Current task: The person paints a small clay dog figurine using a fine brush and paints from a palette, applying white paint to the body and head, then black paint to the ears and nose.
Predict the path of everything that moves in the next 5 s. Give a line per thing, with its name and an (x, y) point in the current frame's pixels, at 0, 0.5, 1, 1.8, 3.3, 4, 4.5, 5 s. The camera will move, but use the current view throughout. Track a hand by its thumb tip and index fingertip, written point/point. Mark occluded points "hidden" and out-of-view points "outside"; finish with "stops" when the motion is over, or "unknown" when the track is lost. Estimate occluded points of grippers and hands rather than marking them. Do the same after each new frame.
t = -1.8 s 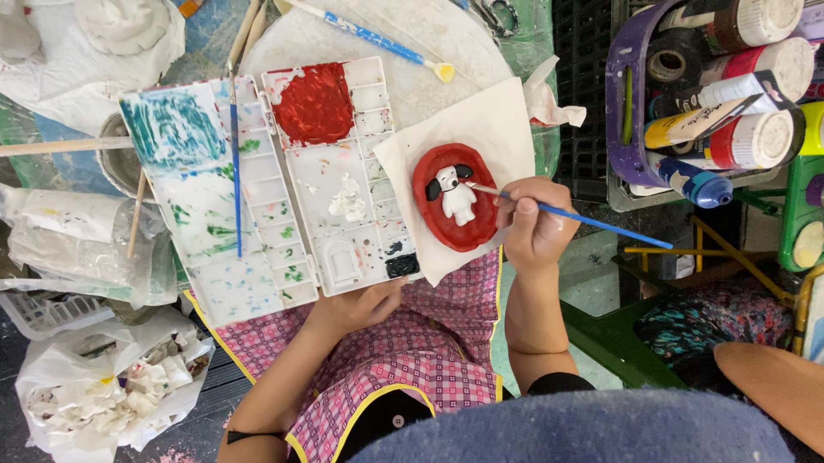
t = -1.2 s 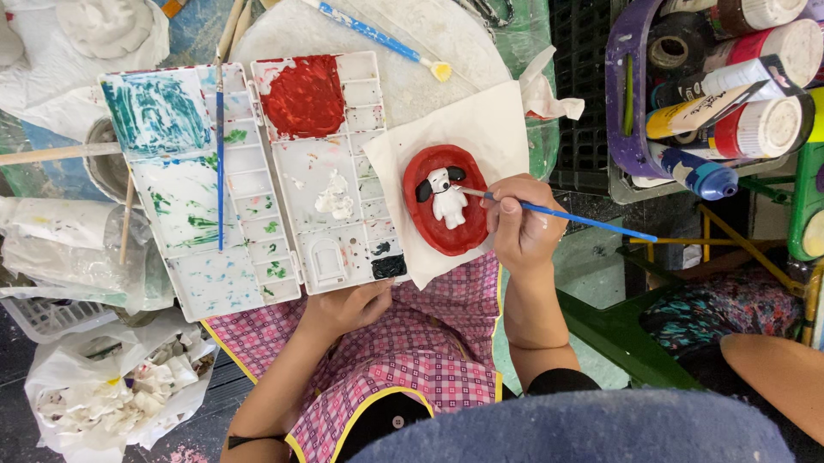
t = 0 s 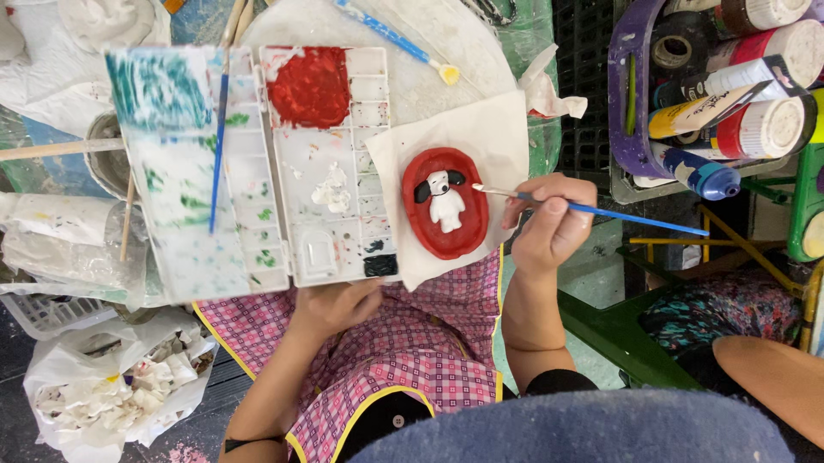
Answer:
blue paintbrush with white-painted tip: (590, 210) (549, 214) (498, 171) (480, 174) (481, 155) stops
thin blue detail brush: (220, 135) (240, 14) hidden hidden hidden hidden hidden hidden
red oval clay dish with dog figurine: (444, 202) (389, 222) (346, 216) (343, 209) stops
white folding paint palette: (273, 171) (271, 79) (330, 29) (338, 23) stops
white square paper towel: (448, 186) (391, 217) (351, 222) (346, 215) stops
round white turntable: (380, 113) (391, 121) (375, 140) stops
blue sculpting tool with yellow tip: (394, 37) (465, 78) (483, 109) (486, 118) stops
left hand: (366, 284)/(373, 276) (300, 259)/(277, 241) (282, 262)/(257, 221) (304, 249)/(257, 206) stops
right hand: (554, 200)/(544, 190) (511, 205)/(517, 194) (460, 175)/(452, 175) (441, 179)/(434, 183) (431, 168)/(436, 169) stops

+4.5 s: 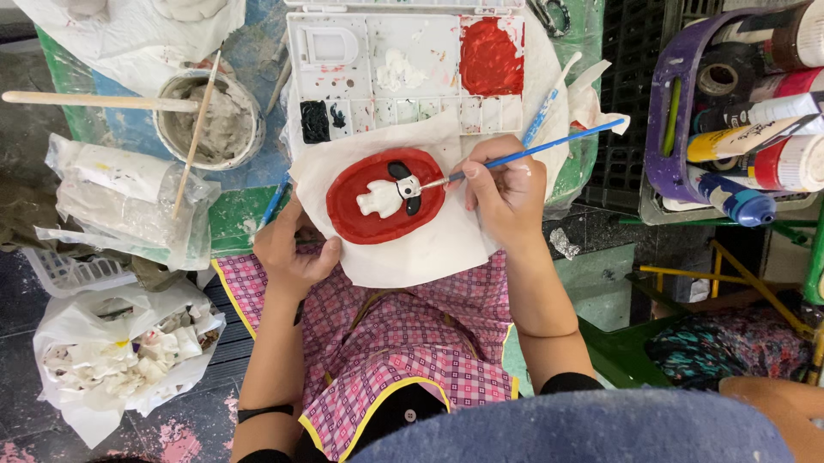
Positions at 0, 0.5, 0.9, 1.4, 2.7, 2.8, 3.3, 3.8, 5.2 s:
blue paintbrush with white-painted tip: (521, 154) (520, 156) (522, 158) (522, 165) (528, 179) (532, 180) (531, 171) (521, 164) (529, 164)
right hand: (472, 161)/(473, 163) (473, 161)/(476, 165) (475, 161)/(477, 168) (471, 169)/(473, 174) (475, 178)/(475, 178) (478, 180)/(479, 180) (486, 168)/(486, 172) (472, 167)/(474, 171) (482, 165)/(483, 169)

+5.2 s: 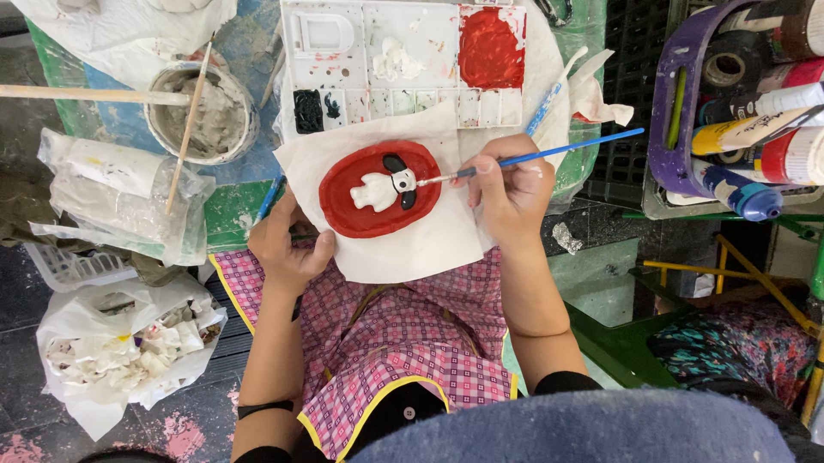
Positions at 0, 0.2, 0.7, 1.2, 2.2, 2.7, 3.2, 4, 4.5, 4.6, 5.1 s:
blue paintbrush with white-painted tip: (529, 157) (518, 174) (513, 189) (539, 176) (595, 207) (579, 259) (584, 238) outside outside outside outside
red oval clay dish with dog figurine: (380, 189) (380, 189) (380, 189) (380, 189) (380, 189) (388, 198) (401, 232) stops
white folding paint palette: (403, 5) (403, 5) (403, 5) (403, 5) (403, 5) (394, 12) (384, 31) stops
white square paper towel: (384, 194) (384, 194) (384, 194) (384, 194) (384, 194) (394, 209) (409, 245) stops
round white turntable: (427, 118) (427, 118) (427, 118) (427, 118) (427, 118) (437, 130) (444, 137) stops
blue sculpting tool with yellow tip: (542, 112) (542, 112) (542, 112) (542, 112) (542, 112) (542, 126) (550, 150) stops
left hand: (332, 223)/(299, 180) (331, 222)/(300, 179) (331, 223)/(298, 179) (330, 222)/(298, 180) (331, 225)/(297, 185) (315, 218)/(293, 186) (292, 262)/(284, 244) (279, 230)/(263, 221) (261, 230)/(250, 234) stops
right hand: (481, 158)/(482, 162) (469, 174)/(469, 176) (461, 183)/(463, 184) (491, 167)/(498, 164) (568, 192)/(569, 176) (553, 248)/(565, 237) (582, 229)/(574, 221) outside outside outside outside

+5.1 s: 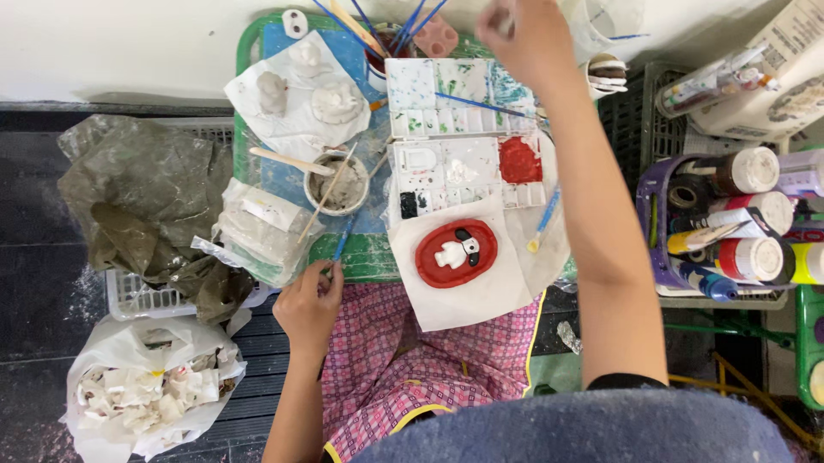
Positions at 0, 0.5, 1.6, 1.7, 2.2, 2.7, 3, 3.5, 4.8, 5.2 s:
thin blue detail brush: (491, 107) (483, 108) (626, 264) (622, 277) (601, 271) (577, 270) (580, 266) (580, 267) (547, 242) (562, 233)
thin pointed wooden stick: (328, 192) (328, 192) (328, 192) (328, 192) (328, 192) (328, 192) (328, 192) (324, 200) (390, 239) (470, 288)
white folding paint palette: (463, 135) (463, 135) (463, 135) (463, 135) (456, 146) (479, 141) stops
blue sculpting tool with yellow tip: (547, 213) (547, 213) (547, 213) (547, 213) (560, 217) (566, 232) (575, 220) stops
left hand: (334, 263)/(328, 264) (335, 263)/(327, 265) (381, 281)/(376, 264) (385, 281)/(374, 260) (391, 279)/(379, 257) (397, 263)/(388, 241) (392, 266)/(384, 248) (304, 229)/(298, 222) (370, 275)/(372, 266) (437, 307)/(434, 306)
right hand: (474, 33)/(481, 29) (482, 112)/(485, 105) (654, 255)/(643, 250) (642, 270)/(630, 266) (614, 268)/(605, 264) (590, 263)/(584, 260) (592, 262)/(585, 258) (594, 262)/(586, 259) (555, 233)/(574, 209) (489, 277)/(491, 275)

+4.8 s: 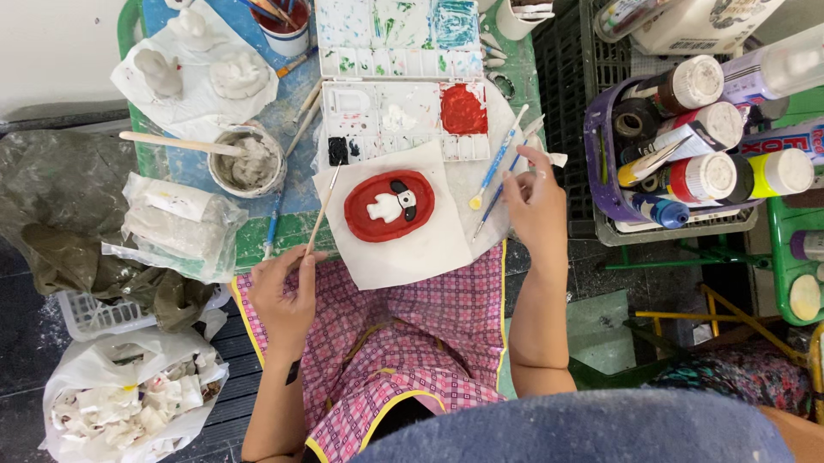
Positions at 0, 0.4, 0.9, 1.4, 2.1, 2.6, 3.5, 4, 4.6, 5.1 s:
thin pointed wooden stick: (321, 215) (414, 255) (501, 130) (413, 123) (400, 140) (417, 151) (485, 222) (486, 222) (479, 235) (480, 241)
left hand: (310, 257)/(309, 248) (384, 280)/(380, 279) (319, 239)/(310, 220) (335, 233)/(320, 209) stops
right hand: (506, 179)/(524, 150) (437, 238)/(438, 236) (483, 126)/(466, 124) (390, 137)/(384, 134) (376, 151)/(375, 152) (393, 155)/(383, 147) (459, 215)/(460, 213) (457, 215)/(457, 214) (453, 222)/(451, 223) (454, 224)/(451, 227)

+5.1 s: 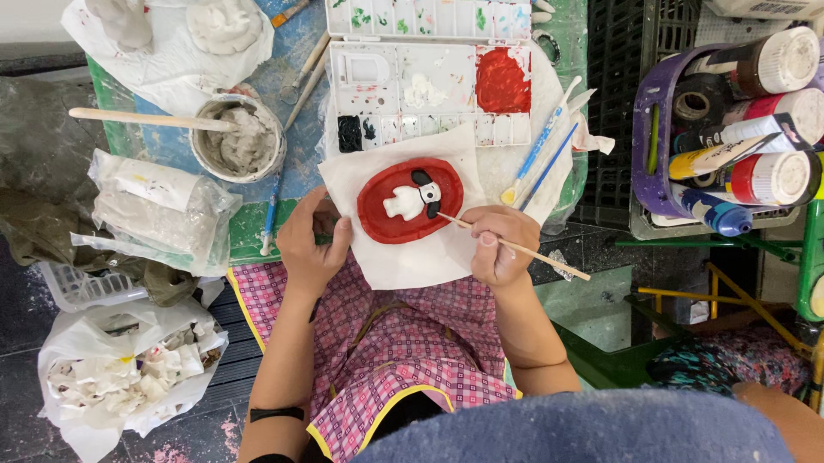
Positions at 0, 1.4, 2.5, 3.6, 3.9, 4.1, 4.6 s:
thin pointed wooden stick: (512, 244) (553, 242) (523, 229) (521, 225) (535, 235) (536, 243) (627, 254)
red oval clay dish with dog figurine: (409, 201) (409, 201) (409, 201) (409, 201) (409, 201) (409, 201) (426, 216)
white folding paint palette: (430, 40) (430, 40) (430, 40) (430, 40) (430, 40) (430, 40) (414, 53)
white square paper towel: (408, 208) (408, 208) (408, 208) (408, 208) (408, 208) (408, 208) (430, 219)
blue sculpting tool with yellow tip: (541, 140) (541, 140) (541, 140) (541, 140) (541, 140) (541, 140) (544, 124)
left hand: (347, 214)/(327, 186) (343, 214)/(323, 189) (343, 214)/(325, 188) (341, 214)/(322, 189) (342, 215)/(324, 190) (343, 217)/(324, 193) (363, 240)/(342, 211)
right hand: (483, 223)/(478, 222) (525, 227)/(521, 215) (487, 209)/(485, 210) (485, 207)/(487, 205) (493, 219)/(510, 217) (493, 223)/(504, 223) (639, 258)/(614, 252)

